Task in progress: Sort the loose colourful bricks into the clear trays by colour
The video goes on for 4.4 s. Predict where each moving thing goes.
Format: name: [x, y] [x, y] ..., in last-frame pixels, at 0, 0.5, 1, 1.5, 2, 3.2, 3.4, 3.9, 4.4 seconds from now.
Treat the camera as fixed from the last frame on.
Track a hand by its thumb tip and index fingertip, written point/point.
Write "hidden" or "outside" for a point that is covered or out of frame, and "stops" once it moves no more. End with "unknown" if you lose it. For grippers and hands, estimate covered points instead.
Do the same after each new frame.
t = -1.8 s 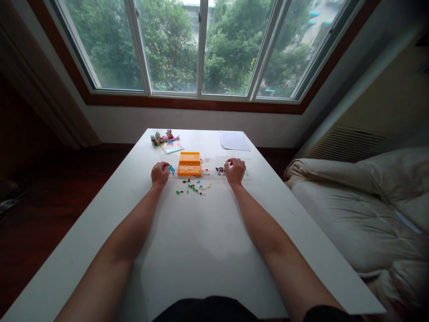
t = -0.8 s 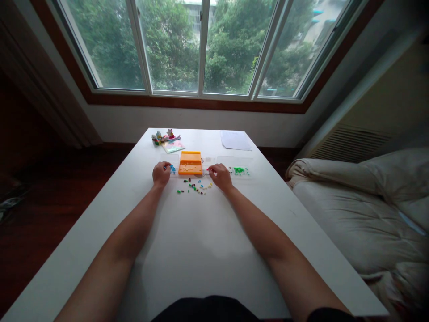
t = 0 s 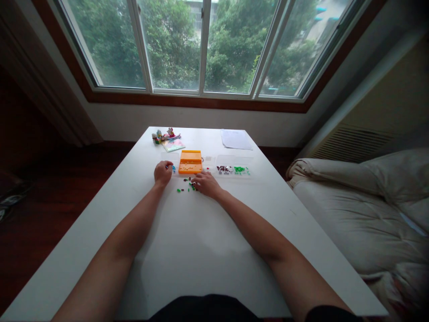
small dark brown brick: [193, 183] [194, 183] [203, 171] [223, 164] hidden hidden hidden hidden hidden
left hand: [170, 166]/[173, 165] [171, 166]/[174, 165] [174, 167]/[177, 166] [179, 168]/[182, 167] [188, 177]/[191, 178] [184, 175]/[186, 175] [178, 169]/[179, 169] [171, 166]/[171, 166] [172, 166]/[173, 167]
right hand: [194, 186]/[192, 183] [194, 184]/[194, 186] [203, 172]/[202, 174] [225, 164]/[223, 164] [221, 165]/[219, 164] [216, 168]/[213, 167] [215, 168]/[212, 168] [204, 173]/[202, 174] [189, 191]/[187, 188]

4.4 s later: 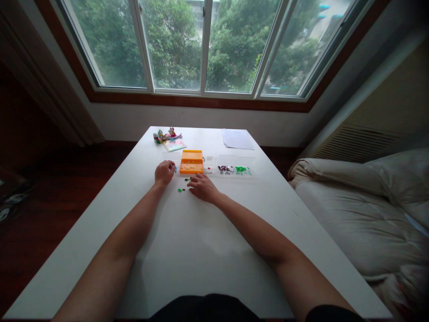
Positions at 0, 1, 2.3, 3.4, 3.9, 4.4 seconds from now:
left hand: [173, 166]/[175, 166] [182, 169]/[184, 169] stops
right hand: [191, 190]/[188, 188] [228, 161]/[227, 162] [200, 187]/[197, 184] [206, 189]/[204, 190] [204, 187]/[201, 188] [203, 192]/[201, 191]

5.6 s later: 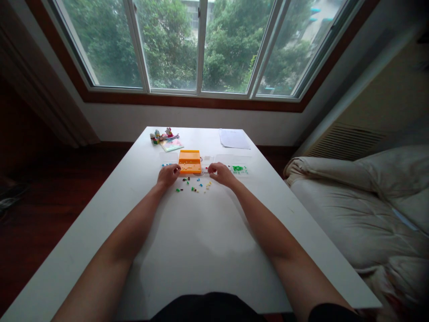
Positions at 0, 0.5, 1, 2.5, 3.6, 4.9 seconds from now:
left hand: [179, 170]/[181, 170] [179, 170]/[181, 170] [179, 170]/[181, 170] [179, 170]/[181, 170] [191, 175]/[193, 175] [203, 190]/[205, 192]
right hand: [212, 174]/[210, 174] [232, 164]/[231, 159] [220, 166]/[217, 166] [212, 168]/[211, 168] [239, 164]/[236, 162] [219, 169]/[215, 168]

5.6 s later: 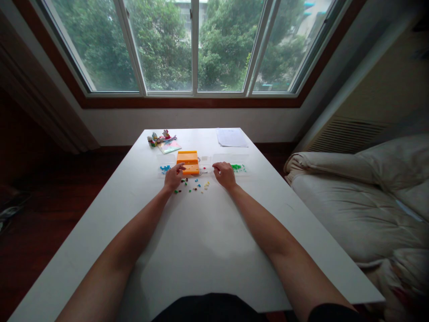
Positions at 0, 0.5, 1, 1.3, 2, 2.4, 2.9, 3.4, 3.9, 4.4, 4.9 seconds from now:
left hand: [182, 171]/[186, 164] [202, 192]/[204, 192] [201, 188]/[202, 190] [197, 179]/[198, 181] [182, 170]/[184, 166] [186, 173]/[189, 171] [196, 184]/[198, 185] [196, 187]/[198, 187] [199, 188]/[200, 189] [206, 188]/[209, 189] [204, 188]/[206, 187]

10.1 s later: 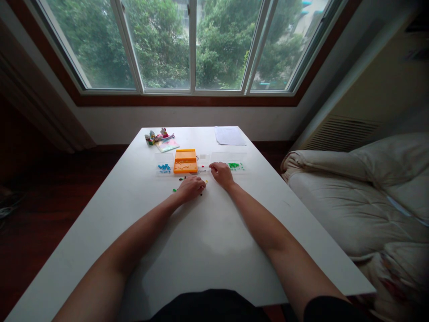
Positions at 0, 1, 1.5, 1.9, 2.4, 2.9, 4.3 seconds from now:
small blue brick: hidden hidden hidden [197, 172] [181, 161] hidden hidden
left hand: [203, 187]/[205, 189] [204, 189]/[205, 192] [206, 190]/[206, 192] [197, 175]/[198, 176] [179, 164]/[182, 163] [185, 177]/[187, 178] [181, 175]/[180, 177]
right hand: [213, 169]/[210, 168] [213, 169]/[209, 168] [213, 169]/[210, 168] [213, 169]/[210, 168] [211, 169]/[208, 168] [206, 172]/[202, 172] [192, 185]/[186, 185]

